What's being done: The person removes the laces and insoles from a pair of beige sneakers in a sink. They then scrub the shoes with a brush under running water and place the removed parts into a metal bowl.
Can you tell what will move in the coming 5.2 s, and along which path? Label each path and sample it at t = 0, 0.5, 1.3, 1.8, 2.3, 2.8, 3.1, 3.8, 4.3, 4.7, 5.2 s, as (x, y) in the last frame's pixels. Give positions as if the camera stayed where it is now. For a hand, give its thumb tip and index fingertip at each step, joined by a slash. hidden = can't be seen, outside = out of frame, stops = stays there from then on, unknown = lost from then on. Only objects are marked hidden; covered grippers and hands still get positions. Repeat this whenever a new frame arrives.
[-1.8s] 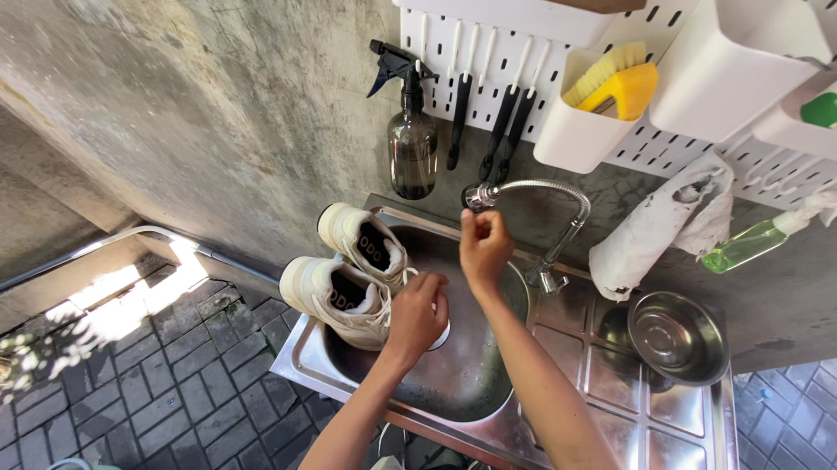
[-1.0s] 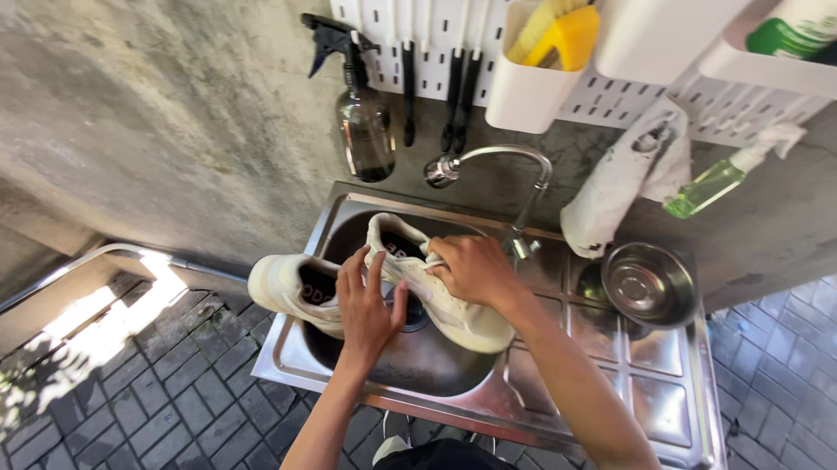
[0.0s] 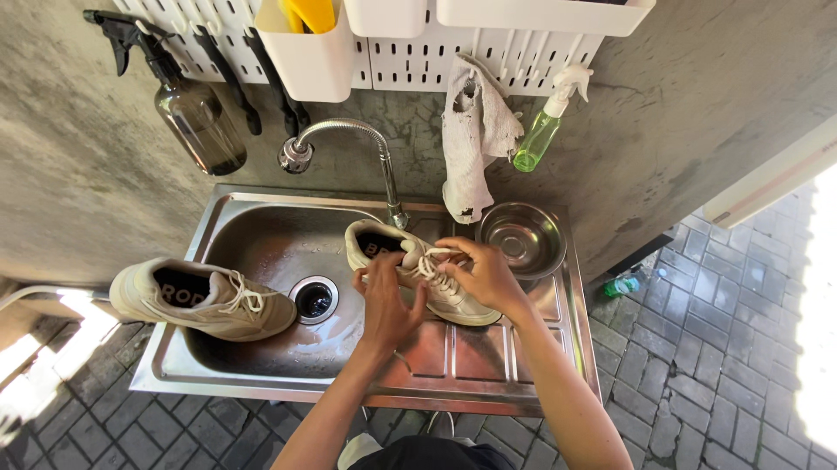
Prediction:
beige sneaker: (421, 274) (420, 273) (403, 271) (414, 273) (424, 274) (422, 276) stops
cream shoelace: (437, 269) (432, 267) (417, 263) (422, 260) (422, 259) (418, 263) (424, 254) (427, 268) (434, 264) (429, 276) (428, 276)
left hand: (424, 284)/(407, 261) (406, 255)/(418, 245) (413, 263)/(421, 254) (420, 261)/(426, 255) (403, 248)/(404, 226) (407, 267)/(403, 224) (400, 257)/(402, 233) (422, 323)/(434, 296) (397, 302)/(405, 285) (394, 284)/(403, 268) (392, 285)/(404, 274)
right hand: (440, 268)/(436, 242) (436, 250)/(432, 245) (420, 250)/(414, 248) (433, 217)/(433, 219) (437, 248)/(440, 222) (415, 255)/(405, 233) (427, 238)/(417, 231) (445, 224)/(435, 239) (455, 244)/(449, 239) (421, 282)/(425, 277) (416, 274)/(424, 274)

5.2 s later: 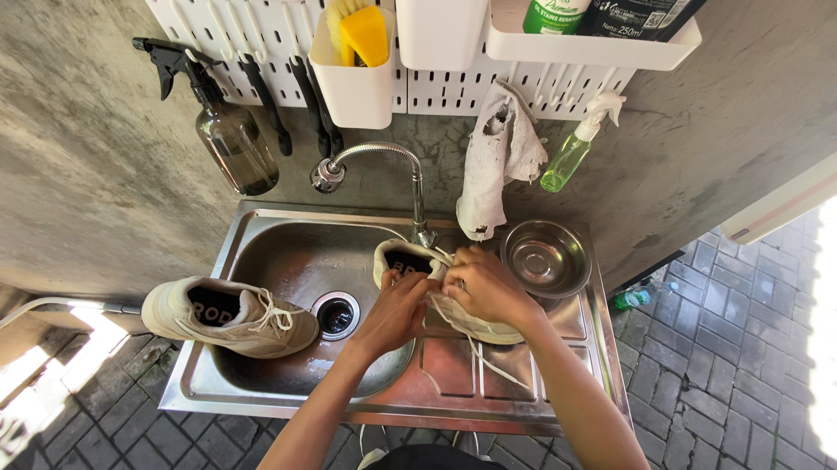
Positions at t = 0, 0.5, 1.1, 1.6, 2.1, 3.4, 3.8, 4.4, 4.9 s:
cream shoelace: (462, 295) (446, 296) (442, 294) (472, 274) (474, 295) (456, 274) (456, 277) stops
left hand: (424, 303)/(437, 292) (422, 303)/(432, 286) (429, 305)/(429, 281) (435, 301)/(447, 282) (443, 292)/(449, 290) (446, 285)/(447, 249) stops
right hand: (448, 292)/(455, 293) (453, 293)/(436, 279) (449, 280)/(438, 278) (494, 242)/(495, 241) (474, 286)/(469, 295) (457, 268)/(460, 266) (457, 263)/(460, 264) (463, 267)/(467, 274) (458, 264)/(466, 248)

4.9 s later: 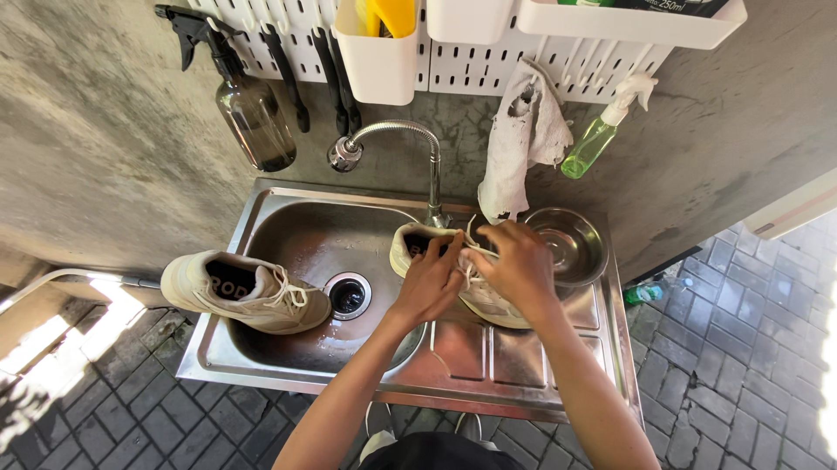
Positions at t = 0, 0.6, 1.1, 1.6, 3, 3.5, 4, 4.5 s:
cream shoelace: (472, 268) (468, 273) (479, 281) (491, 269) (479, 273) (484, 272) (478, 270) (495, 262)
left hand: (457, 270)/(462, 230) (457, 247)/(463, 240) (459, 243)/(460, 237) (458, 254)/(461, 230) (455, 262)/(460, 225) (454, 255)/(462, 225) stops
right hand: (472, 249)/(482, 233) (476, 268)/(476, 260) (484, 269)/(488, 271) (524, 207)/(506, 217) (481, 280)/(484, 274) (483, 266)/(492, 275) (477, 259)/(477, 261) (518, 225)/(507, 238)

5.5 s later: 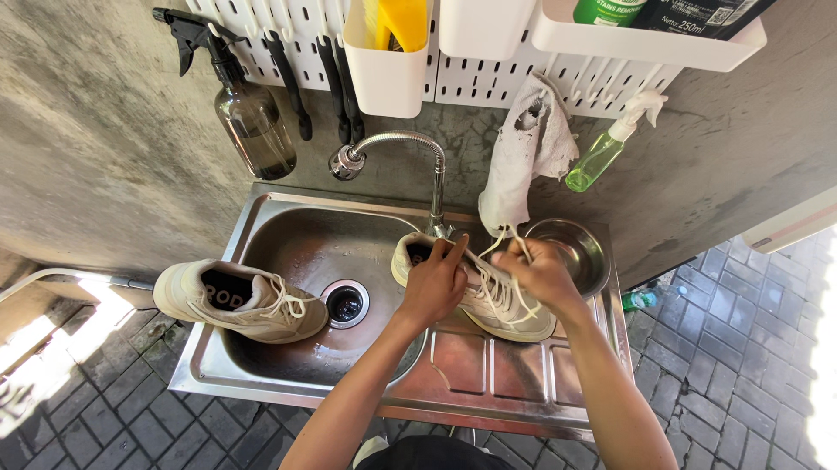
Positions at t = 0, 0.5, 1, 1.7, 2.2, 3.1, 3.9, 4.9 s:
cream shoelace: (500, 282) (493, 276) (488, 273) (483, 295) (491, 306) stops
right hand: (505, 249)/(515, 271) (482, 270)/(491, 275) (480, 271)/(487, 273) (491, 273)/(489, 265) (505, 285)/(501, 295) (492, 297)/(497, 310) (479, 296)/(489, 305) (486, 270)/(479, 264)

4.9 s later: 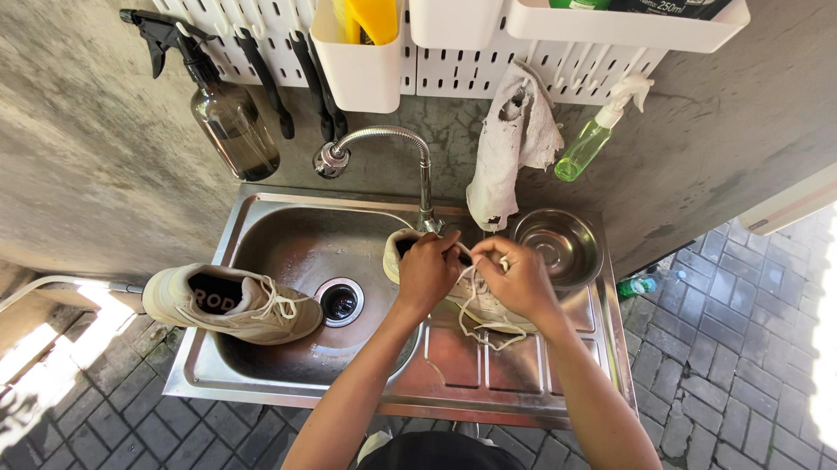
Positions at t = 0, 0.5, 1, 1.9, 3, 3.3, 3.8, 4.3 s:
left hand: (455, 252)/(459, 236) (454, 270)/(456, 229) (454, 263)/(459, 229) stops
right hand: (475, 265)/(467, 259) (486, 292)/(480, 286) (479, 288)/(483, 289) (478, 301)/(487, 299) (523, 278)/(501, 291) (549, 255)/(531, 258) (551, 294)/(548, 314) (472, 303)/(473, 291)

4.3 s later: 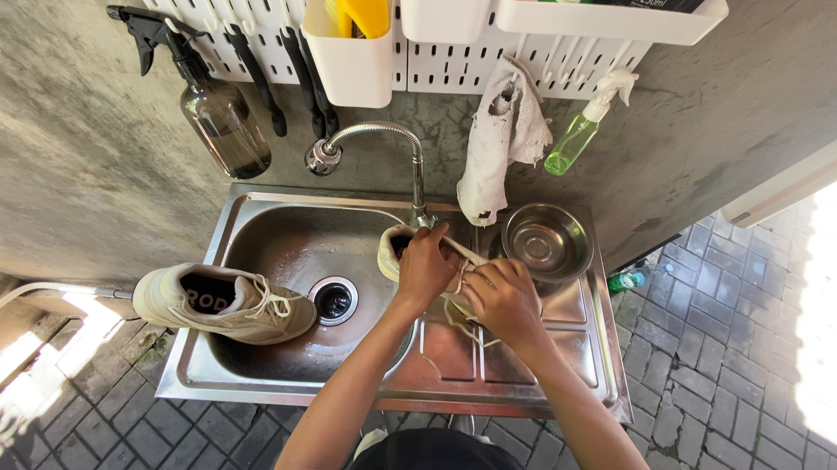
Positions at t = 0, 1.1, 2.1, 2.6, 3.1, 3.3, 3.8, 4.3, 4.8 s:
cream shoelace: (467, 295) (480, 288) (484, 287) (483, 287) (485, 283) (484, 286) (492, 287) (484, 290) (484, 292)
right hand: (466, 294)/(467, 283) (477, 265)/(474, 266) (484, 262)/(478, 262) (483, 242)/(473, 227) (491, 252)/(494, 246) (478, 267)/(480, 269) (500, 283)/(506, 288) (483, 277)/(476, 279) (474, 275)/(482, 271)

